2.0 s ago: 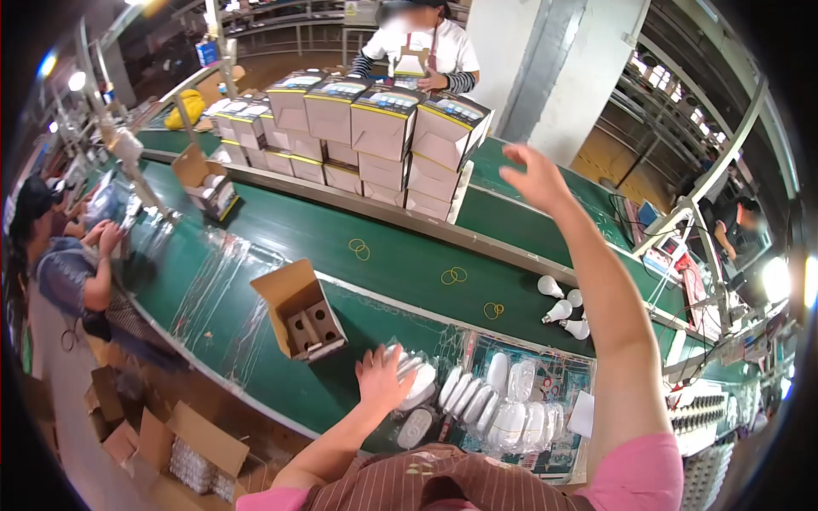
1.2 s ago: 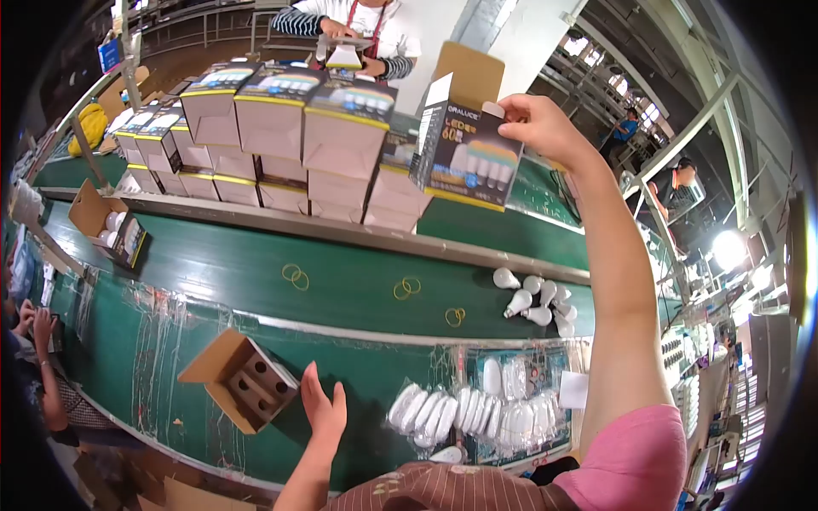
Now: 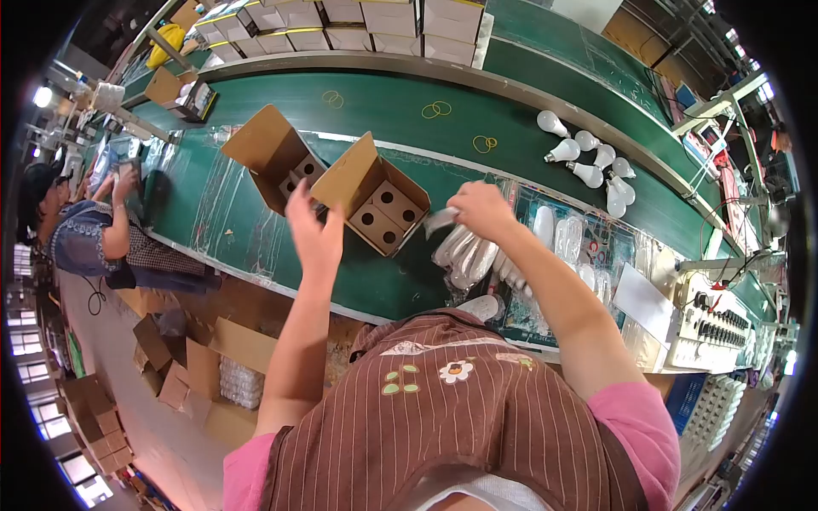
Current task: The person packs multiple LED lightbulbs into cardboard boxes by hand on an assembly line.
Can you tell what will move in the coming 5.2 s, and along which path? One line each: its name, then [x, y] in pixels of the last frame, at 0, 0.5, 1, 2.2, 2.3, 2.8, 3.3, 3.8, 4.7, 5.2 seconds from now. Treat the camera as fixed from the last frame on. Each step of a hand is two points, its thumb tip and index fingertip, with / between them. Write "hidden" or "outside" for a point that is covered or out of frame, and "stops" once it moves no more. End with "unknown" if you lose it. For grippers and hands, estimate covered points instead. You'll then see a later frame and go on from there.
white LED bulb: [564, 151] [564, 151] [564, 151] [515, 138] [519, 140] [412, 209] [380, 219] [378, 213] [378, 213] [386, 225]
white LED bulb: [588, 174] [588, 174] [588, 174] [588, 174] [588, 174] [588, 174] [588, 174] [485, 156] [429, 177] [395, 191]
white LED bulb: [551, 123] [551, 123] [551, 123] [551, 123] [551, 123] [551, 123] [551, 123] [551, 123] [551, 123] [434, 87]
white remote in plastic wrap: [442, 220] [409, 211] hidden hidden hidden hidden hidden hidden hidden hidden
left hand: [333, 202]/[320, 183] [402, 220]/[387, 183] [341, 198]/[339, 190] [340, 188]/[340, 188] [340, 187]/[340, 187] [340, 190]/[341, 185] [339, 189]/[341, 187] [340, 190]/[340, 186] [341, 188]/[344, 183] [340, 195]/[341, 182]
right hand: [462, 218]/[454, 209] [427, 240]/[432, 225] [382, 205]/[386, 200] [503, 123]/[498, 102] [518, 143]/[511, 120] [403, 212]/[393, 178] [372, 212]/[365, 203] [455, 165]/[463, 132] [387, 190]/[382, 181] [408, 86]/[411, 73]

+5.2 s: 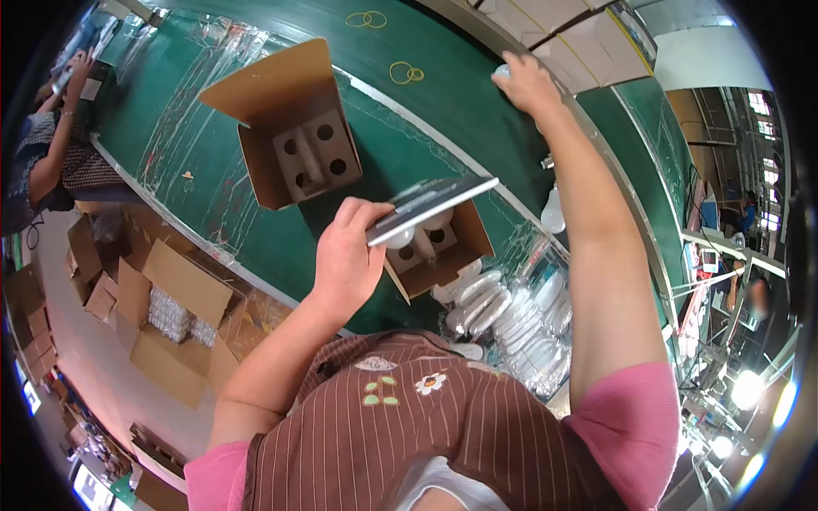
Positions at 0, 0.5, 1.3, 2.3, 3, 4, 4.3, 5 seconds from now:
LED bulb carton: [299, 147] [299, 147] [299, 147] [299, 147] [303, 147] [393, 228] [422, 238] [414, 242]
LED bulb carton: [432, 243] [433, 253] [440, 256] [428, 269] [457, 136] [382, 6] stops
white LED bulb: [397, 235] [402, 245] [412, 265] [395, 279] [426, 118] outside stops
white LED bulb: [436, 218] [437, 222] [448, 235] [432, 245] [469, 114] outside stops
white LED bulb: [506, 75] [535, 246] [426, 291] [414, 300] [437, 161] [366, 5] stops
white LED bulb: hidden hidden [537, 236] hidden [478, 153] [408, 2] stops
white LED bulb: [567, 161] [567, 161] [567, 161] [567, 161] hidden [452, 265] [391, 249] [388, 245]
left hand: [379, 229]/[388, 211] [380, 225]/[387, 212] [381, 223]/[381, 210] [382, 224]/[379, 214] [257, 111]/[242, 95] [364, 191]/[366, 185] [376, 210]/[377, 202] [374, 214]/[376, 207]
right hand: [502, 79]/[511, 64] [544, 286]/[564, 220] [510, 240]/[528, 214] [448, 262]/[445, 251] [477, 186]/[478, 189] [447, 275]/[460, 202] [388, 251]/[397, 224] [391, 245]/[399, 228]

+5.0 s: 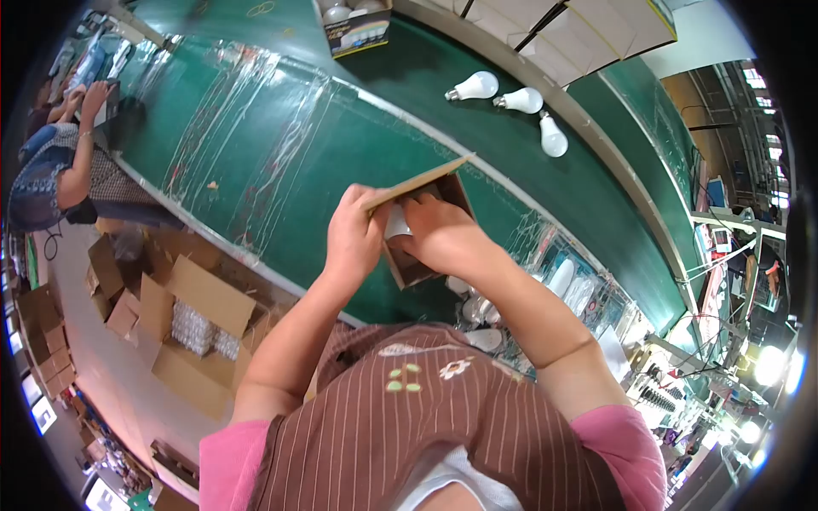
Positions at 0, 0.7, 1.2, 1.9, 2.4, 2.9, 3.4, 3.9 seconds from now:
LED bulb carton: [424, 230] [410, 229] [411, 228] [413, 233] [414, 233] [415, 233] [376, 203] [379, 201]
white LED bulb: [399, 222] [375, 221] [377, 234] [379, 231] [379, 231] [379, 232] [339, 202] [342, 202]
white LED bulb: [476, 87] [473, 101] [457, 225] [404, 218] [410, 216] [389, 197] [367, 176] [371, 178]
white LED bulb: [521, 101] [521, 101] [521, 101] [521, 101] [521, 101] [521, 101] [443, 62] [482, 115]
left hand: [386, 201]/[387, 196] [360, 205]/[363, 196] [364, 203]/[365, 196] [369, 205]/[373, 196] [372, 207]/[375, 201] [373, 208]/[375, 200] [322, 189]/[323, 182] [327, 185]/[329, 182]
right hand: [402, 229]/[410, 215] [483, 119]/[481, 96] [474, 251]/[485, 209] [432, 227]/[417, 200] [430, 227]/[420, 199] [426, 217]/[419, 197] [448, 62]/[436, 44] [480, 125]/[483, 104]

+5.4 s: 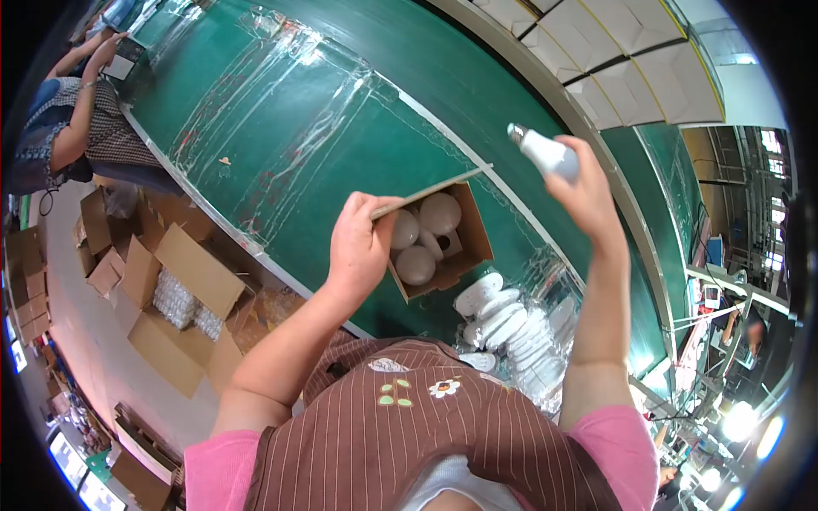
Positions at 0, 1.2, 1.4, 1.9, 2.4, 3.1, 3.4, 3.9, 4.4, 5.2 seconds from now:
LED bulb carton: [435, 238] [467, 250] [465, 249] [472, 261] [472, 253] [458, 79] [403, 10] outside stops
LED bulb carton: hidden hidden hidden hidden hidden hidden hidden outside hidden [207, 152]
LED bulb carton: hidden hidden hidden hidden hidden hidden outside outside outside [282, 167]
LED bulb carton: hidden hidden hidden hidden hidden hidden [640, 7] [640, 7] [605, 92] [378, 199]
LED bulb carton: hidden hidden hidden hidden hidden hidden [705, 72] [684, 106] [646, 185] [461, 249]
white LED bulb: [403, 230] [436, 235] [434, 237] [438, 246] [422, 157] [397, 41] [387, 4] outside hidden hidden
white LED bulb: [440, 213] [467, 218] [466, 218] [468, 230] [470, 223] [438, 60] [421, 4] outside hidden hidden
white LED bulb: [415, 264] [445, 289] [445, 287] [448, 286] [427, 183] [396, 57] [385, 20] [381, 21] hidden hidden
white LED bulb: [546, 153] [478, 264] [476, 259] [481, 264] [466, 180] [435, 64] [422, 25] [420, 20] hidden hidden
left hand: [389, 214]/[395, 204] [424, 238]/[421, 225] [423, 237]/[424, 227] [427, 239]/[431, 231] [427, 240]/[428, 231] [258, 307]/[257, 289] [233, 199]/[233, 179] unknown
right hand: [549, 176]/[558, 143] [474, 288]/[493, 264] [481, 280]/[491, 255] [480, 291]/[491, 260] [472, 282]/[479, 259] [438, 121]/[448, 115] [386, 48]/[392, 15] [743, 115]/[720, 122] [682, 226]/[691, 216] [481, 390]/[488, 375]

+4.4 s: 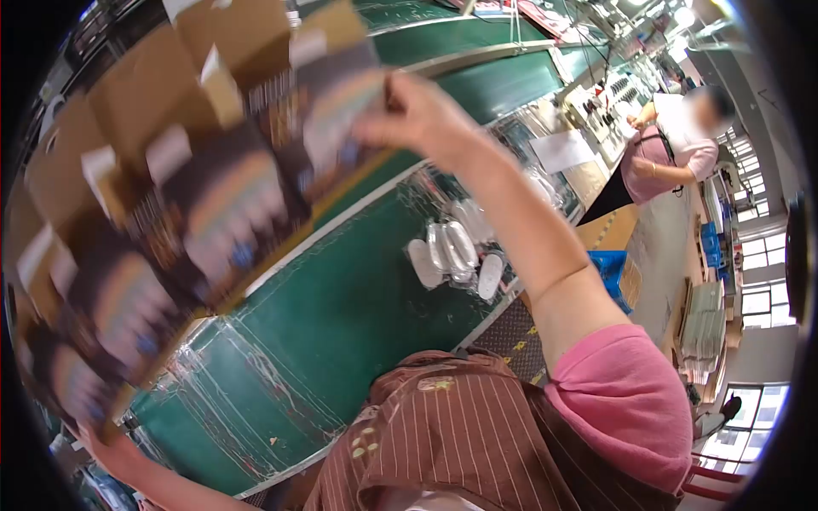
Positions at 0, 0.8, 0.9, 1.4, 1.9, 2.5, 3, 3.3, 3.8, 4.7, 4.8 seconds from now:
LED bulb carton: [74, 381] [259, 455] stops
LED bulb carton: [128, 307] [282, 409] stops
LED bulb carton: [230, 217] [316, 351] [316, 351] [316, 351] [316, 351] [316, 351] [316, 351] [316, 351] [316, 351] [313, 345] [306, 332]
LED bulb carton: [330, 121] [369, 291] [369, 291] [375, 297] [413, 315] [410, 301] [418, 299] [412, 301] [416, 307] stops
white remote in plastic wrap: hidden [466, 178] [466, 178] [466, 178] [466, 178] [466, 178] [466, 178] [466, 178] [469, 176] [350, 210] [358, 177]
left hand: [74, 415]/[66, 400] [333, 481]/[310, 485] [353, 455]/[327, 456] [358, 284]/[340, 276] [403, 330]/[388, 318] [394, 331]/[385, 315] [400, 327]/[389, 317] [399, 342]/[385, 335] [462, 384]/[423, 382] [256, 339]/[259, 337] [259, 317]/[256, 314]
right hand: [351, 130]/[353, 95] [513, 278]/[499, 269] [508, 275]/[497, 269] [521, 285]/[524, 272] [395, 299]/[390, 294] [394, 308]/[374, 298] [427, 298]/[418, 295] [465, 176]/[452, 178] [492, 169]/[483, 167] [360, 222]/[359, 217] [366, 185]/[367, 184]

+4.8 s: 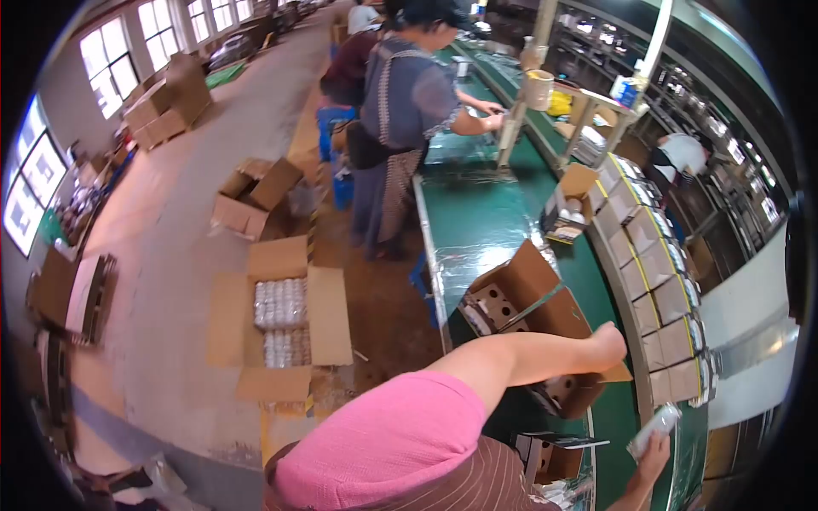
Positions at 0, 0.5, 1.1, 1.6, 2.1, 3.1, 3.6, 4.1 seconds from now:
LED bulb carton: [571, 382] [592, 405] [590, 411] [588, 412] [583, 408] [588, 402] stops
white remote in plastic wrap: [654, 431] [628, 417] hidden hidden hidden hidden hidden hidden
white remote in plastic wrap: hidden hidden hidden hidden hidden [564, 504] [536, 494] [496, 478]
left hand: [604, 359]/[603, 357] [591, 395]/[592, 389] [594, 386]/[590, 384] [591, 389]/[586, 387] [590, 389]/[584, 378] [523, 441]/[531, 427] outside/[552, 501] [494, 462]/[505, 457]
right hand: [656, 432]/[651, 435] [628, 424]/[631, 422] [575, 422]/[574, 413] [561, 427]/[565, 408] [593, 415]/[595, 406] outside/[564, 510] outside/[544, 490] [504, 478]/[513, 454]

